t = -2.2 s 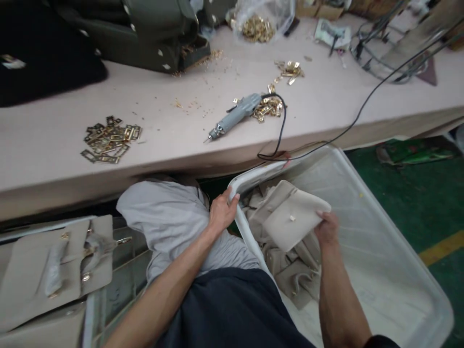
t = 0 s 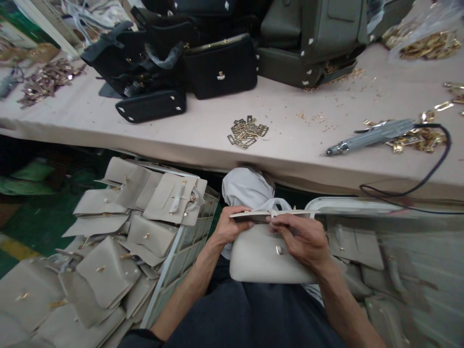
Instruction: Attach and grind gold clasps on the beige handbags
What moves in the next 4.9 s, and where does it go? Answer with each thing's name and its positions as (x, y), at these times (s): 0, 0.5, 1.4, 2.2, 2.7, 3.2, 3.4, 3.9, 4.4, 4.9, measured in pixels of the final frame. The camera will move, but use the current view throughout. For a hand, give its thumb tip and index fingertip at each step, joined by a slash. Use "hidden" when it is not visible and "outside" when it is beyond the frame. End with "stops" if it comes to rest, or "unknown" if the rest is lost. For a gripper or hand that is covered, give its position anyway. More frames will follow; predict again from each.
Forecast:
beige handbag: (274, 248) (279, 252) (276, 251) (278, 253) (279, 253) (280, 254) (280, 252) (279, 243) (293, 243) (291, 242)
small beige leather scrap: hidden hidden hidden hidden (278, 232) (361, 287) hidden hidden hidden hidden
left hand: (254, 225)/(254, 215) (254, 224)/(255, 216) (254, 224)/(255, 216) (255, 224)/(256, 217) (255, 224)/(256, 217) (254, 225)/(256, 219) (254, 225)/(256, 219) (257, 212)/(254, 206) (283, 224)/(276, 218) (282, 229)/(275, 223)
right hand: (279, 225)/(272, 224) (292, 223)/(290, 221) (279, 232)/(279, 230) (280, 235)/(278, 228) (281, 235)/(284, 238) (350, 262)/(359, 265) (329, 210)/(338, 191) (305, 220)/(296, 217) (381, 180)/(379, 172) (397, 148)/(404, 145)

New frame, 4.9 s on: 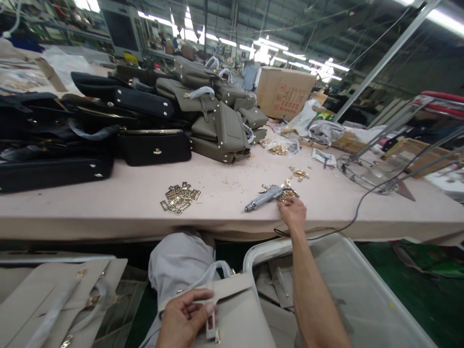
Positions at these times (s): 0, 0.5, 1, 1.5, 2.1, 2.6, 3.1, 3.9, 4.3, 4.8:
beige handbag: (228, 317) (228, 318) (222, 326) (219, 340) (220, 342) (219, 341) outside outside outside outside
gold clasp plate: hidden (282, 205) (276, 209) (273, 209) (271, 208) (266, 212) (214, 289) (214, 315) (214, 318) (215, 319)
left hand: (217, 303)/(213, 298) (218, 309)/(213, 301) (219, 314)/(208, 313) (219, 308)/(208, 310) (219, 307)/(208, 308) (218, 307)/(206, 310) (218, 305)/(207, 306) (215, 310)/(210, 308) stops
right hand: (281, 203)/(284, 200) (286, 208)/(283, 206) (275, 211)/(276, 210) (274, 210)/(277, 209) (272, 211)/(273, 210) (266, 214)/(267, 212) (222, 286)/(221, 280) (211, 301)/(209, 298) (210, 304)/(209, 301) (212, 306)/(211, 304)

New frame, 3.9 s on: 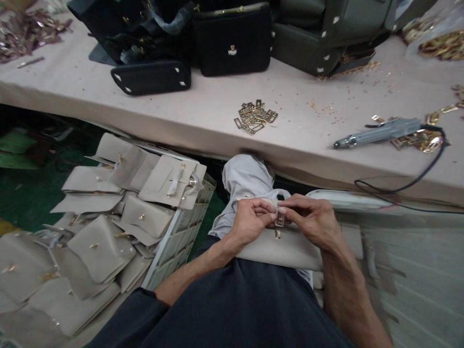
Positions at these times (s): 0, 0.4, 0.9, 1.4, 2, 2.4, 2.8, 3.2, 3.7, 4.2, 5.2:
beige handbag: (278, 241) (277, 239) (278, 239) (279, 238) (280, 239) (281, 241) (277, 237) (276, 234) (274, 234) (274, 235) (268, 224)
gold clasp plate: (280, 219) (279, 222) (279, 222) (281, 221) (281, 210) (281, 202) (278, 201) (277, 197) (277, 200) (275, 198) (267, 198)
left hand: (282, 217)/(275, 214) (280, 217)/(275, 214) (280, 218)/(276, 214) (283, 211)/(280, 207) (284, 208)/(283, 210) (286, 209)/(287, 199) (282, 202)/(285, 200) (281, 201)/(284, 205) (282, 206)/(283, 202) (285, 205)/(277, 200) (274, 195)/(275, 203)
right hand: (280, 210)/(277, 207) (278, 212)/(276, 210) (279, 213)/(277, 212) (282, 211)/(279, 213) (292, 224)/(279, 217) (286, 203)/(280, 206) (281, 200)/(276, 199) (284, 189)/(280, 204) (279, 192)/(279, 198) (279, 193)/(277, 198) (266, 190)/(268, 199)

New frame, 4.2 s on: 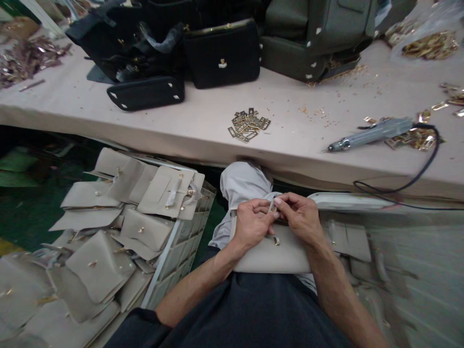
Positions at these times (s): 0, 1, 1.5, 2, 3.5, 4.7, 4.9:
beige handbag: (274, 245) (267, 234) (265, 234) (262, 237) (264, 241) stops
gold clasp plate: (273, 206) (265, 207) (262, 199) (259, 198) hidden hidden hidden
brass clasp backing plate: hidden hidden hidden (243, 133) (263, 200) stops
left hand: (283, 213)/(275, 207) (270, 203)/(273, 211) (264, 200)/(265, 204) (261, 195)/(264, 200) (265, 202)/(273, 201) stops
right hand: (276, 200)/(275, 206) (263, 198)/(266, 207) (247, 142)/(248, 139) (244, 139)/(244, 139) (265, 193)/(264, 191) (268, 192)/(266, 191) (271, 194)/(267, 191)

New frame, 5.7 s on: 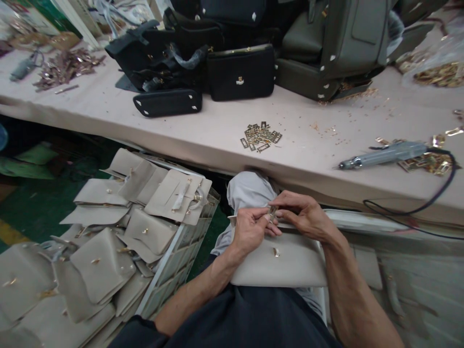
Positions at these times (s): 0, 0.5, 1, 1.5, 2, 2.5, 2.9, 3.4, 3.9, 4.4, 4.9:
left hand: (278, 214)/(279, 215) (276, 213)/(276, 213) (279, 219)/(280, 211) (278, 215)/(280, 210) (278, 213)/(277, 209) (281, 215)/(282, 213) (280, 212)/(278, 210) (276, 210)/(276, 208) stops

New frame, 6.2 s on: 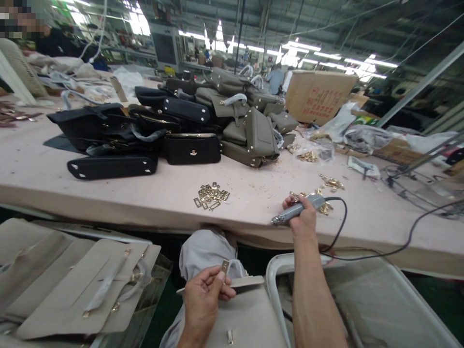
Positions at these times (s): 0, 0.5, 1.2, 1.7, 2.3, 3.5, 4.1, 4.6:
beige handbag: (235, 317) (234, 312) (234, 308) (234, 310) (235, 312) (234, 337) (230, 342) (230, 341)
gray electric screwdriver: (297, 209) (319, 204) (314, 202) (314, 201) (315, 203) hidden (272, 249) (264, 254)
right hand: (300, 196)/(300, 197) (318, 192)/(319, 195) stops

